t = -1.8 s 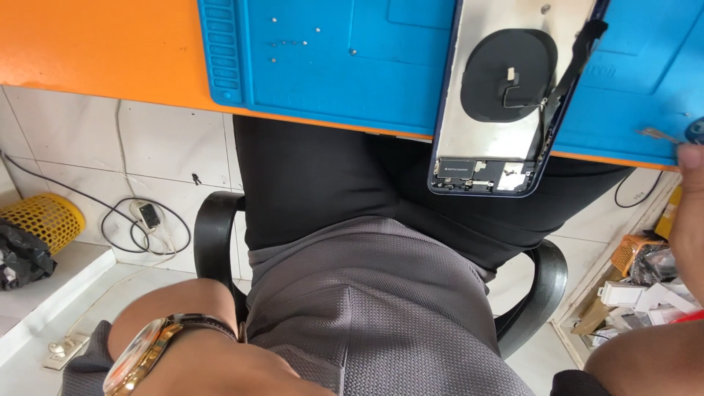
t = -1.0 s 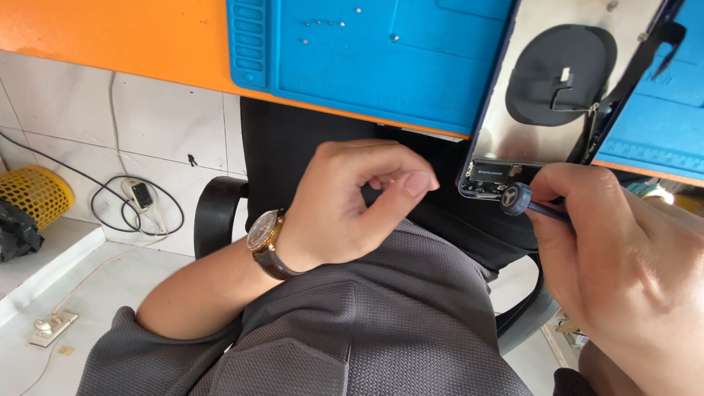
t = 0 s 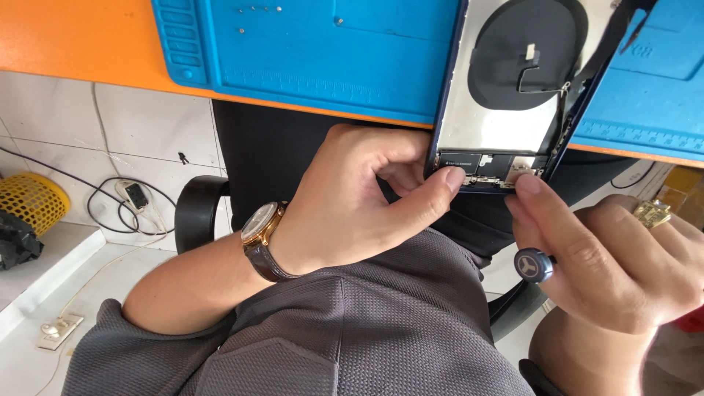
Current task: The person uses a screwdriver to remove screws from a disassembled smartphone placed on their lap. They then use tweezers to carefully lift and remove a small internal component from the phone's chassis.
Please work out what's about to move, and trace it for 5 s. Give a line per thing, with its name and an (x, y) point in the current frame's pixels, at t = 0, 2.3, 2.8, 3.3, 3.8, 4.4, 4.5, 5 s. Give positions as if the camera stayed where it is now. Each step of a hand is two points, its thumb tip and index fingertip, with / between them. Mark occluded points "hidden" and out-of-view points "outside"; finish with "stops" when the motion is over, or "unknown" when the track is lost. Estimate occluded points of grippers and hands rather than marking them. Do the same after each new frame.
open smartphone chassis: (526, 61) (619, 72) stops
blue-handled screwdriver: (536, 264) outside outside hidden hidden hidden hidden hidden
silver precision screwdriver: hidden hidden hidden hidden (642, 182) (598, 343) (590, 392) (637, 346)
tiny silver screw: (339, 21) (339, 21) (339, 21) (339, 21) (339, 21) (467, 183) (460, 207) hidden
left hand: (461, 178)/(428, 209) (369, 246)/(349, 185) (368, 215)/(342, 170) (319, 157)/(321, 104) (328, 173)/(346, 143) (439, 246)/(408, 214) (443, 257)/(422, 236) (477, 274)/(478, 265)
right hand: (519, 205)/(528, 181) outside outside unknown

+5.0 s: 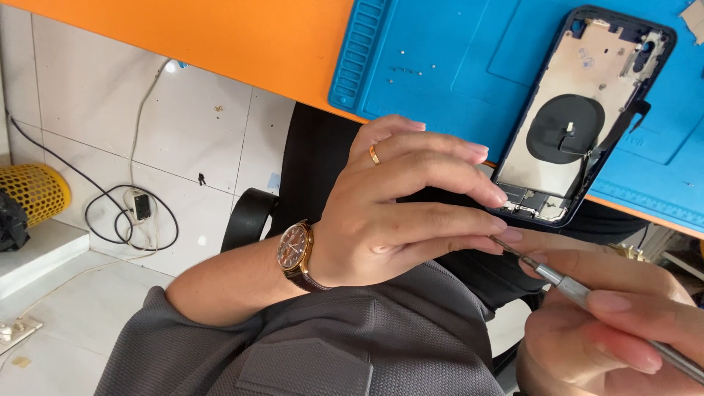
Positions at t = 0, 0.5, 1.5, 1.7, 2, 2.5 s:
open smartphone chassis: (573, 119) (573, 119) (546, 131) stops
silver precision screwdriver: (600, 305) (645, 276) (622, 258) (619, 257) (620, 252) (613, 250)
left hand: (497, 241)/(500, 229) (531, 240)/(530, 201) (513, 208)/(523, 210) (513, 204)/(527, 209) (517, 204)/(501, 210) (515, 189)/(496, 217)
right hand: (635, 301)/(561, 259) outside/(678, 283) (673, 289)/(632, 262) (679, 292)/(636, 262) (678, 290)/(640, 259) (668, 287)/(629, 257)

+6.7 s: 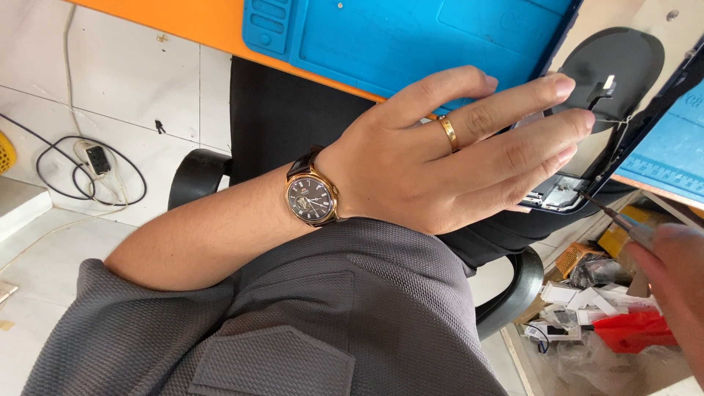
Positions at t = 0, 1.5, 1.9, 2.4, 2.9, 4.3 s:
open smartphone chassis: (607, 79) (594, 82) (604, 90) (604, 90) (607, 91) (590, 93)
silver precision screwdriver: (644, 234) hidden (646, 294) (549, 306) (556, 305) (541, 300)
left hand: (543, 163)/(574, 140) (544, 158)/(571, 148) (523, 210)/(547, 203) (513, 195)/(525, 194) (513, 197)/(523, 193) (521, 219)/(533, 209)

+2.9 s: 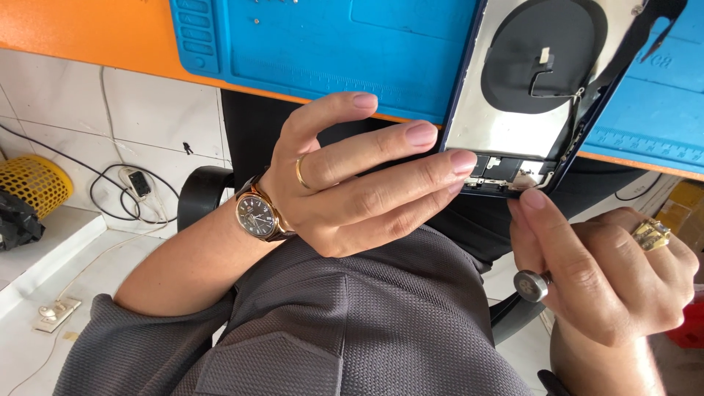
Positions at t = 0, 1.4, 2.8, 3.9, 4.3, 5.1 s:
open smartphone chassis: (543, 59) (540, 63) (543, 46) (526, 101) (468, 85) (619, 154)
silver precision screwdriver: (532, 285) (515, 281) (513, 268) hidden hidden hidden
left hand: (454, 177)/(463, 172) (458, 197)/(472, 187) (461, 182)/(434, 214) (497, 243)/(506, 249) (458, 212)/(472, 207) (517, 288)/(513, 294)
right hand: (516, 211)/(530, 194) (522, 201)/(515, 194) (510, 210)/(519, 185) outside outside unknown

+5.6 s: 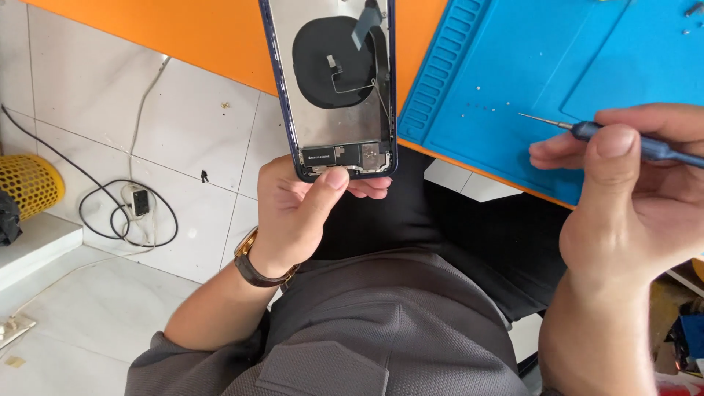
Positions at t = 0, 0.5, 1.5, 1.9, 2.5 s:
open smartphone chassis: (333, 63) (337, 66) (339, 76) (333, 78) (340, 86)
blue-handled screwdriver: (632, 143) (601, 138) (568, 178) (551, 166) (465, 208)
left hand: (345, 170)/(371, 171) (340, 168)/(357, 175) (332, 167)/(355, 167) (324, 170)/(347, 189) (326, 176)/(355, 184)
right hand: (608, 124)/(605, 119) (583, 113)/(585, 118) (550, 152)/(565, 149) (571, 173)/(571, 162) (440, 189)/(459, 184)

